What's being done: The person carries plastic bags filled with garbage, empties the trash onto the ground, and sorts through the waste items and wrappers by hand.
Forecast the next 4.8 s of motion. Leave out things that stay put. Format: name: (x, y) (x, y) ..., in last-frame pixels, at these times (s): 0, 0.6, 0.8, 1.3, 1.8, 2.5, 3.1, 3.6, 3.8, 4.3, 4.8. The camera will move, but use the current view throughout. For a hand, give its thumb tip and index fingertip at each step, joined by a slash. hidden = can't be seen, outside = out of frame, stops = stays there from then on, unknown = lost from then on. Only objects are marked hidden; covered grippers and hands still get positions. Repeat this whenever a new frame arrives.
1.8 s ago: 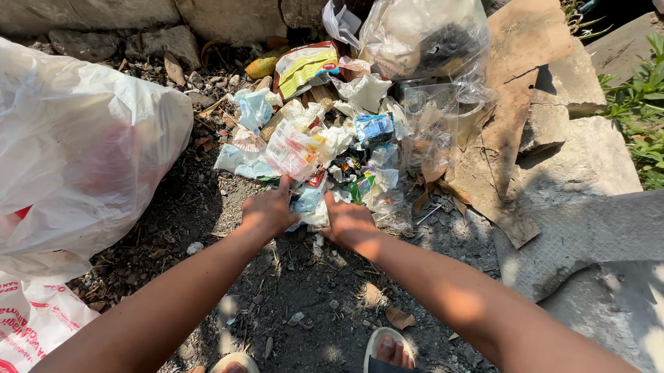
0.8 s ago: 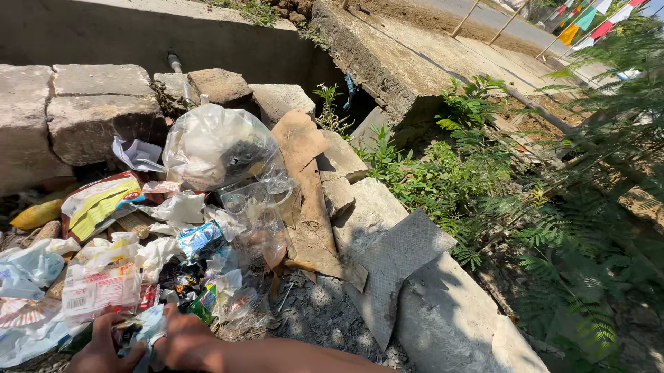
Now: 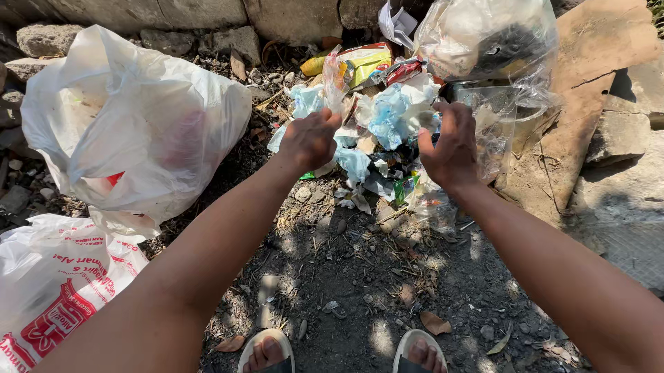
white plastic garbage bag: (140, 130) (140, 130) (140, 130) (140, 130) (140, 130) (140, 130) (140, 130) (140, 130) (110, 159) (107, 180) (148, 162)
long light blue tissue: (348, 159) (348, 159) (348, 159) (314, 143) (318, 143) (325, 105) (380, 58) stops
small green wrapper: hidden (299, 169) (299, 165) (307, 166) hidden hidden (351, 80) (351, 80) (351, 80) (351, 80) hidden
left hand: (328, 139)/(329, 125) (285, 171)/(279, 159) (291, 171)/(284, 160) (313, 176)/(305, 158) (310, 165)/(307, 157) (306, 130)/(301, 114) (314, 75)/(311, 49) (50, 137)/outside (42, 166)/(30, 168) (42, 138)/(52, 154) (2, 125)/(25, 168)
right hand: (425, 131)/(441, 103) (359, 195)/(349, 180) (354, 183)/(349, 151) (346, 182)/(341, 177) (355, 206)/(348, 173) (363, 148)/(356, 137) (398, 82)/(404, 59) (318, 146)/(303, 129) (277, 158)/(271, 141) (197, 181)/(175, 170) (285, 68)/(277, 67)

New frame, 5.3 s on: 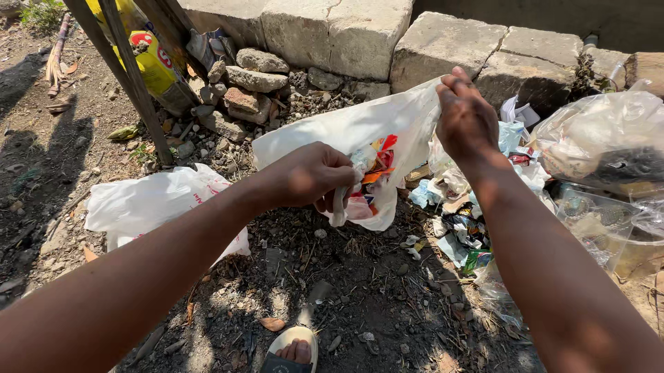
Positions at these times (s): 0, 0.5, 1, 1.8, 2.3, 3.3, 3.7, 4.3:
white plastic garbage bag: (358, 145) (377, 190) (405, 180) (451, 175) (443, 181) (497, 183) (525, 189) (539, 183)
left hand: (360, 178)/(352, 199) (291, 175)/(279, 180) (323, 192)/(321, 196) (434, 144)/(421, 156) (350, 163)/(349, 148) (423, 97)/(415, 99) (441, 99)/(432, 101) (592, 149)/(596, 87)
right hand: (446, 103)/(439, 94) (482, 161)/(480, 148) (362, 251)/(370, 240) (409, 181)/(427, 172) (503, 154)/(515, 160) (650, 146)/(663, 167) outside outside

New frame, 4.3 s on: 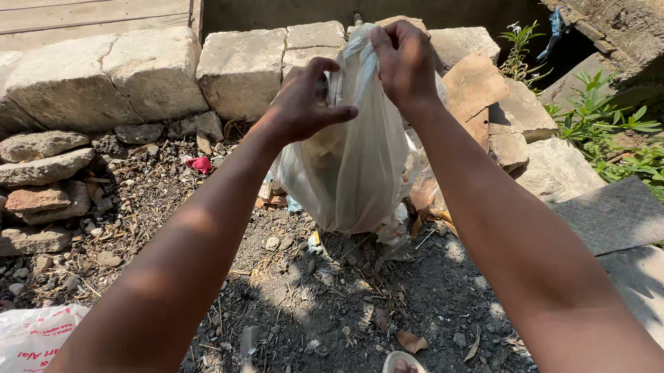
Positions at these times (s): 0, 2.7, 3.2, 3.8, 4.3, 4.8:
white plastic garbage bag: (348, 150) hidden (63, 240) (36, 278) stops
crumpled translucent white plastic: hidden (325, 229) (325, 229) (325, 229) (325, 229) (304, 242)
right hand: (369, 30)/(374, 48) (375, 113)/(382, 119) (387, 123)/(397, 130) (378, 140)/(387, 138) (306, 224)/(312, 219) (308, 293)/(295, 281)

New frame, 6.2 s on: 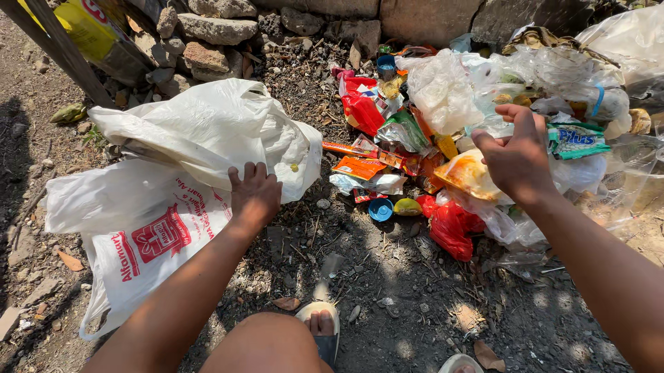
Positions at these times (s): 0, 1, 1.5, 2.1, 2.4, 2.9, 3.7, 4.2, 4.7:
white plastic garbage bag: (213, 135) (215, 119) stops
yellow-green fruit piece: (407, 207) (407, 207) (407, 207) (407, 207) (403, 220) (401, 220) (393, 237) (357, 183) (354, 124)
left hand: (279, 186)/(269, 185) (356, 101)/(353, 97) (399, 118)/(405, 110) (345, 136)/(342, 129) (347, 135)/(345, 125) (347, 134)/(344, 123) (342, 138)/(344, 127) (305, 115)/(300, 108) (294, 89)/(294, 89)
right hand: (477, 134)/(506, 108) (469, 191)/(474, 178) (445, 239)/(443, 231) (415, 214)/(416, 208) (414, 220)/(414, 213) (403, 218)/(413, 212) (396, 244)/(402, 231) (366, 187)/(364, 186) (358, 117)/(359, 125)

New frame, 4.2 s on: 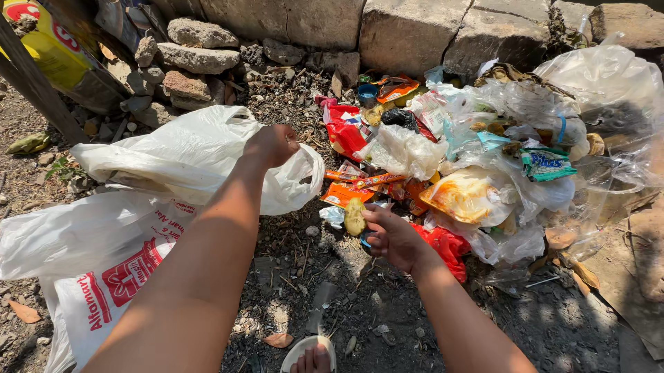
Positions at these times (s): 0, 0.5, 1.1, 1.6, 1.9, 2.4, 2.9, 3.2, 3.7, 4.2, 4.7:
yellow-green fruit piece: (355, 217) (345, 157) (287, 69) (257, 36) stops
long yellow corn cob: hidden hidden hidden hidden hidden (377, 110) (380, 107) (385, 98) (379, 128) (391, 115) (407, 86)
left hand: (299, 151)/(294, 144) (289, 127)/(288, 127) (215, 110)/(214, 110) (292, 114)/(288, 114) (343, 120)/(341, 115) (365, 139)/(365, 127) (356, 127)/(353, 120) (357, 110)/(351, 94) (364, 117)/(364, 124) (329, 112)/(325, 117) (296, 116)/(290, 118)
right hand: (367, 222)/(364, 220) (356, 154)/(357, 162) (293, 59)/(288, 72) (358, 80)/(363, 80) (422, 87)/(426, 84) (385, 119)/(395, 117) (386, 110)/(400, 105) (402, 87)/(409, 88) (395, 119)/(391, 113) (406, 107)/(410, 106) (421, 78)/(421, 85)

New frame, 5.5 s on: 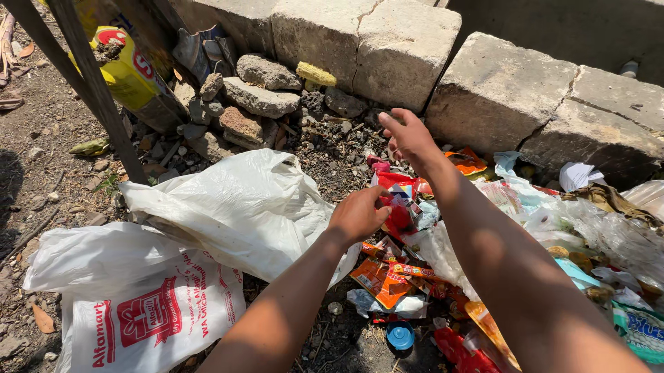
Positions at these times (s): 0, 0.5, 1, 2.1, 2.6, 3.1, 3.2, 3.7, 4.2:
pale yellow corn cob: hidden hidden (430, 181) (441, 154) (414, 183) (375, 180) (353, 113) (290, 60) (290, 60)
left hand: (388, 210)/(385, 197) (411, 208)/(409, 194) (434, 218)/(434, 199) (410, 198)/(403, 172) (383, 203)/(375, 179) (339, 217)/(331, 201) (335, 214)/(328, 198) (360, 216)/(354, 200) (392, 206)/(388, 198)
right hand: (386, 117)/(389, 114) (453, 183)/(457, 182) (449, 190)/(439, 186) (440, 157)/(442, 158) (415, 180)/(416, 188) (373, 171)/(377, 182) (367, 125)/(363, 133) (389, 235)/(394, 228) (470, 180)/(478, 177)

